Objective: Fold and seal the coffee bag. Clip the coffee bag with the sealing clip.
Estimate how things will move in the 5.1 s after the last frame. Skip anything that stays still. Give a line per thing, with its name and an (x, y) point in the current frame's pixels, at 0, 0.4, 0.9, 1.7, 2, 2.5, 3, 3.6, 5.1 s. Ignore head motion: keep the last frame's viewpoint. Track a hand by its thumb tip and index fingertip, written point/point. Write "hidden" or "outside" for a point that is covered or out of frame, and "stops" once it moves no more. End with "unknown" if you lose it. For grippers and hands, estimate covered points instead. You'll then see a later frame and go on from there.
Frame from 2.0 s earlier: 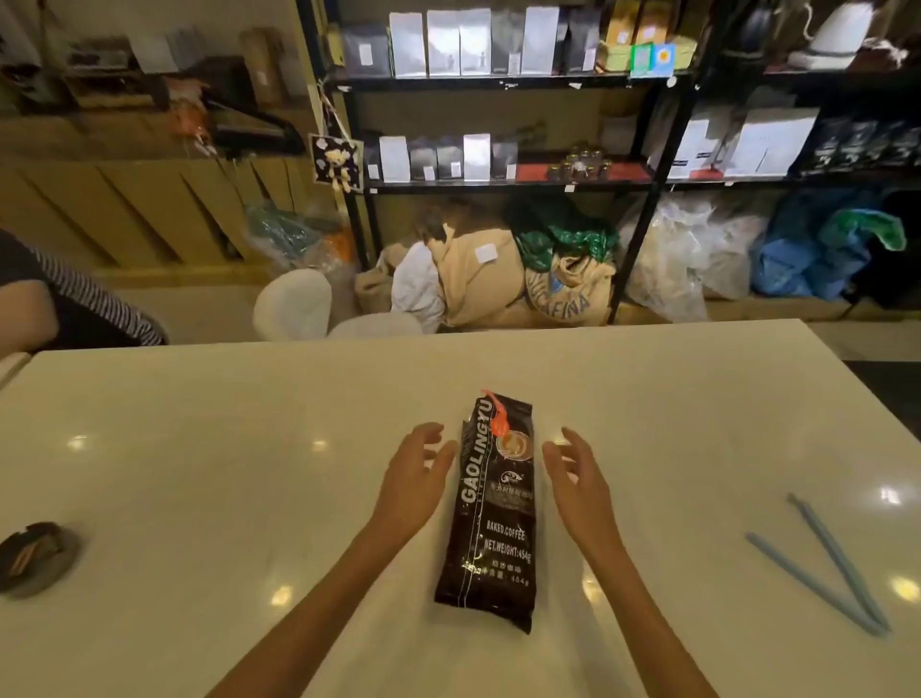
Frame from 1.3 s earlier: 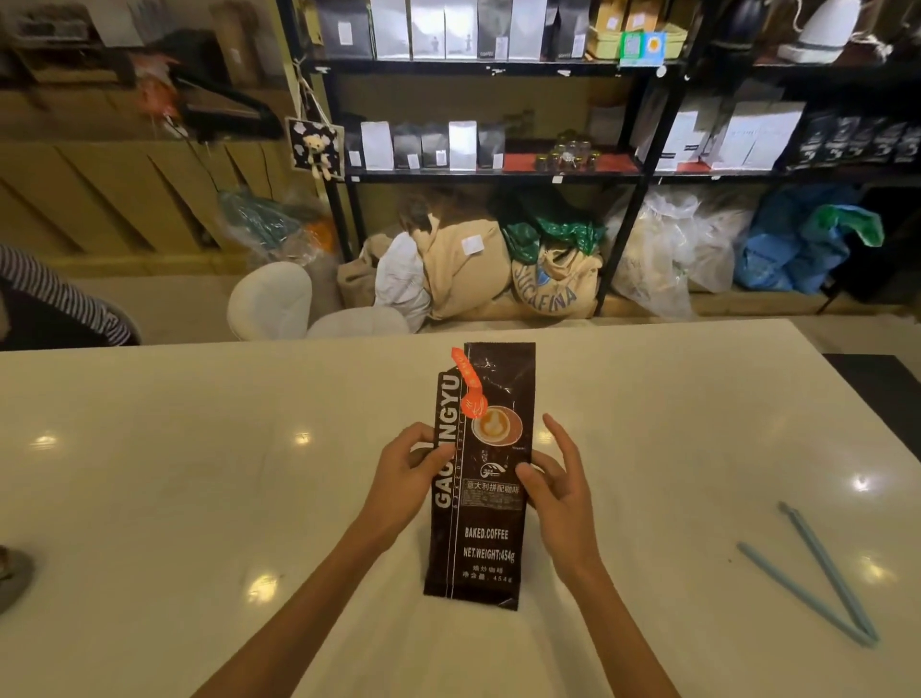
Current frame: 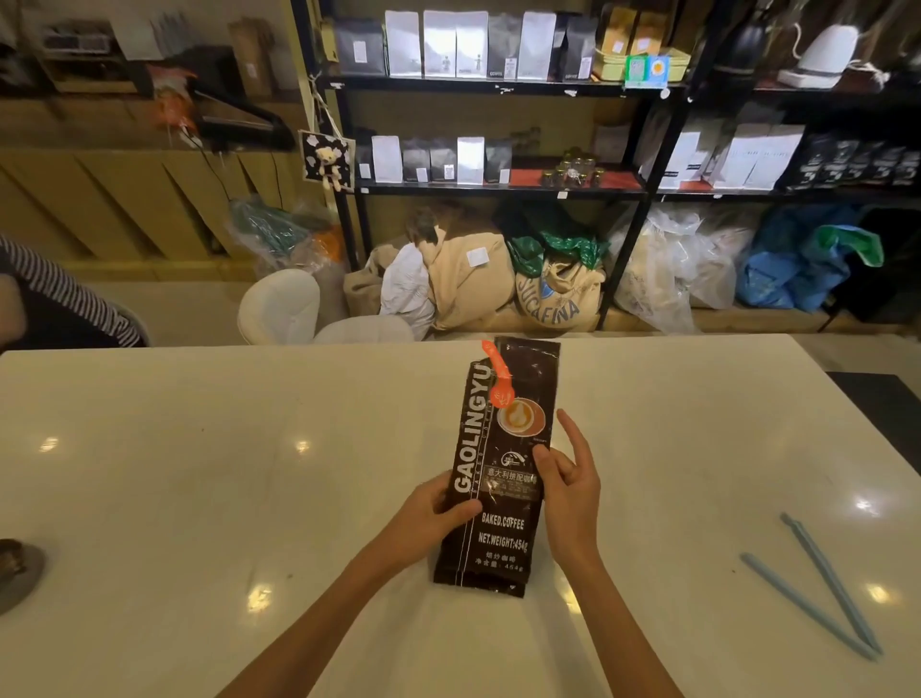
dark brown coffee bag: (501, 475) (492, 486) (490, 521) (463, 503) (473, 509) (552, 498) (606, 497) stops
light blue sealing clip: (823, 593) (823, 593) (823, 593) (823, 593) (823, 593) (823, 593) (767, 527) (703, 454) (604, 442)
left hand: (483, 502)/(484, 468) (473, 465)/(470, 398) (463, 456)/(469, 447) (436, 429)/(448, 441) (438, 436)/(448, 451) (535, 477)/(539, 468) (577, 472)/(573, 468) (575, 476)/(573, 474) (583, 475)/(574, 466)
right hand: (540, 446)/(558, 412) (523, 452)/(517, 419) (523, 460)/(525, 452) (469, 421)/(485, 414) (513, 413)/(503, 411) (617, 440)/(578, 464) (759, 539)/(764, 504) (692, 477)/(693, 465) (593, 445)/(592, 421)

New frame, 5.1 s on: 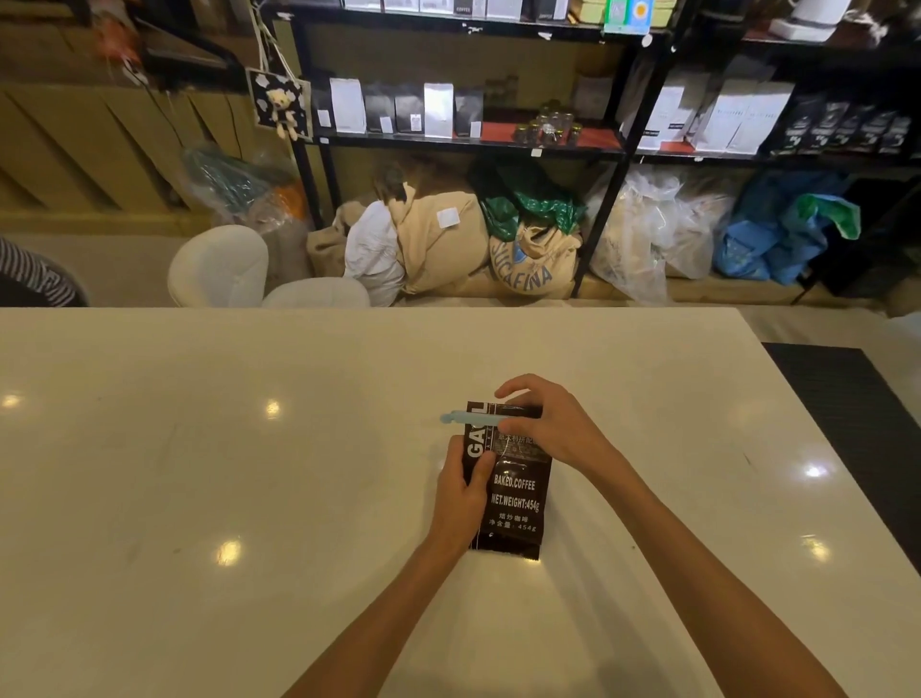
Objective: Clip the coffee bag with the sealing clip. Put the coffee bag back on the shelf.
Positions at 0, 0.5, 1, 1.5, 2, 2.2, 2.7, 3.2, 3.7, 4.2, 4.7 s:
dark brown coffee bag: (508, 481) (503, 479) (505, 480) (504, 481) (501, 475) (497, 477) (488, 468) (481, 460) (478, 411) (465, 419) outside
light blue sealing clip: (497, 420) (487, 415) (489, 417) (488, 416) (486, 412) (490, 413) (488, 409) (481, 405) (473, 348) (465, 355) outside
left hand: (489, 451)/(484, 442) (464, 413)/(451, 409) (462, 412)/(447, 413) (461, 414)/(450, 412) (468, 409)/(452, 400) (471, 412)/(480, 417) (487, 435)/(469, 412) (473, 426)/(461, 400) (457, 406)/(447, 390) (462, 425)/(434, 385) outside
right hand: (498, 422)/(499, 396) (501, 422)/(500, 397) (498, 419)/(496, 398) (492, 418)/(486, 400) (475, 411)/(478, 399) (492, 402)/(494, 373) (515, 406)/(506, 410) (501, 427)/(504, 420) (535, 377)/(502, 371) (513, 411)/(492, 390) outside

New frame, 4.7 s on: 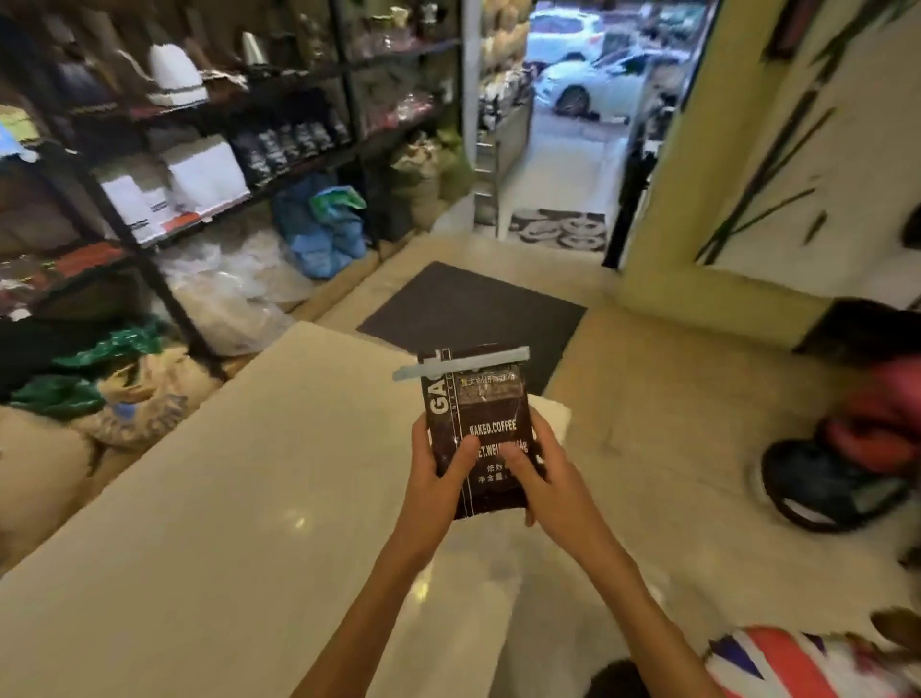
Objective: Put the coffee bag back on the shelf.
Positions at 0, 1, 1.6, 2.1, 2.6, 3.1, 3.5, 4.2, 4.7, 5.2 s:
dark brown coffee bag: (482, 430) (630, 193) (505, 149) (351, 146) (153, 188) outside outside outside stops
light blue sealing clip: (463, 364) (631, 157) (495, 123) (332, 124) (115, 169) outside outside outside outside outside
left hand: (475, 437)/(449, 401) (628, 194)/(613, 177) (504, 147)/(490, 142) (351, 148)/(339, 140) (154, 187)/(131, 186) outside outside outside outside outside
right hand: (503, 437)/(516, 395) (640, 202)/(649, 185) (516, 150)/(517, 141) (363, 149)/(357, 140) (171, 189)/(153, 180) outside outside outside outside outside

